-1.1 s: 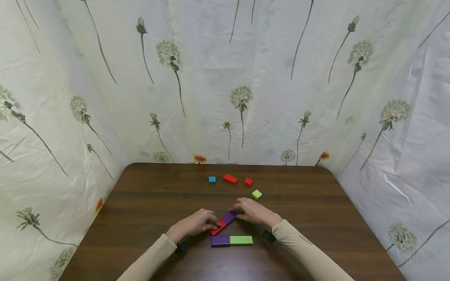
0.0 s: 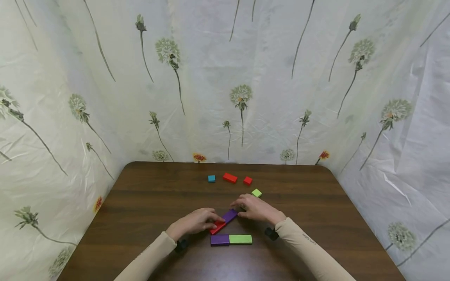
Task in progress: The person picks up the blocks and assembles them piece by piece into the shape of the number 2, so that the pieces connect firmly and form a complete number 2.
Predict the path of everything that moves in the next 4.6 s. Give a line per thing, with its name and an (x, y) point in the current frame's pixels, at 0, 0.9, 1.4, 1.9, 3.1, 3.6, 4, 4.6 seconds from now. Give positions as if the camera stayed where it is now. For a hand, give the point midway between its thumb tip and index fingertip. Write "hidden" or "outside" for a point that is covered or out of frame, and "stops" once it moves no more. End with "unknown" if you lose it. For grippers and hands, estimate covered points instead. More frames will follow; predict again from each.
right hand: (242, 208) (251, 198) (256, 197) (257, 198) (254, 201) stops

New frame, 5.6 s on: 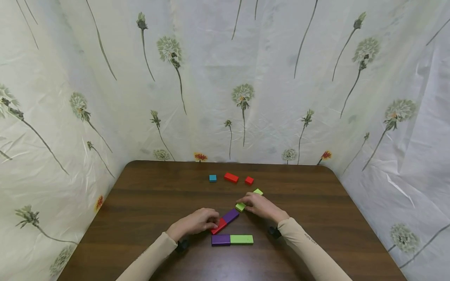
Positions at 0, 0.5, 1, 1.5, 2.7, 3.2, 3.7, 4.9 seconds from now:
right hand: (249, 203) (247, 205) (247, 205) (247, 205) (250, 203) (255, 199) (257, 197) (265, 191)

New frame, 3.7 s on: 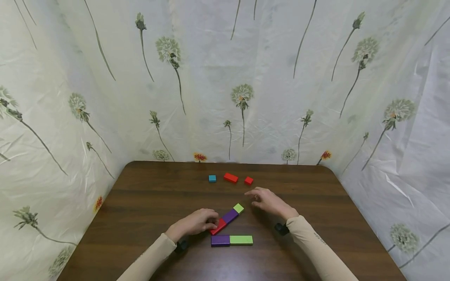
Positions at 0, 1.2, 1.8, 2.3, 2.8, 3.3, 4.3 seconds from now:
right hand: (257, 197) (264, 192) stops

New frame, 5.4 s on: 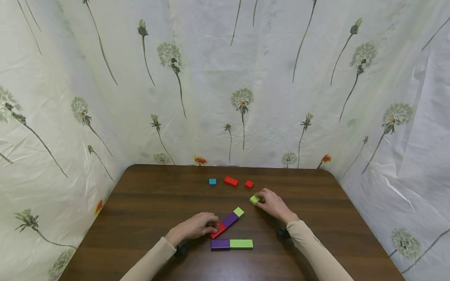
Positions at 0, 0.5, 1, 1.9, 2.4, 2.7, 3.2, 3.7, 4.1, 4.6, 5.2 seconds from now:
small lime green block: (255, 200) (252, 201) (251, 201) (247, 203) (244, 205) stops
right hand: (262, 198) (260, 199) (258, 200) (255, 202) stops

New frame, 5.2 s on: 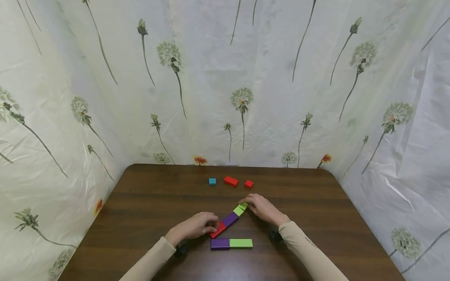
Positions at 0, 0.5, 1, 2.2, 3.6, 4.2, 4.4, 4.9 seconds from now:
right hand: (251, 202) (251, 201) (252, 198) (257, 195) (261, 189) (262, 185) stops

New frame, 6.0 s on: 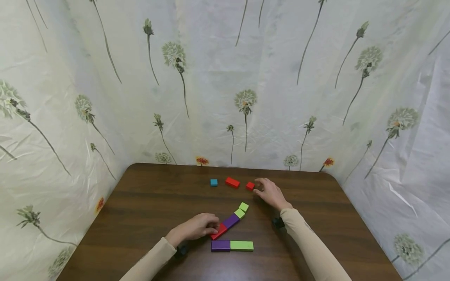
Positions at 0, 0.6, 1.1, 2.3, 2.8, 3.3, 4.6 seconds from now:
small red block: (250, 186) (250, 186) (250, 185) (250, 191) (249, 193) (247, 196) (244, 199)
right hand: (262, 184) (259, 184) (259, 184) (258, 190) (258, 192) (257, 194) (254, 196)

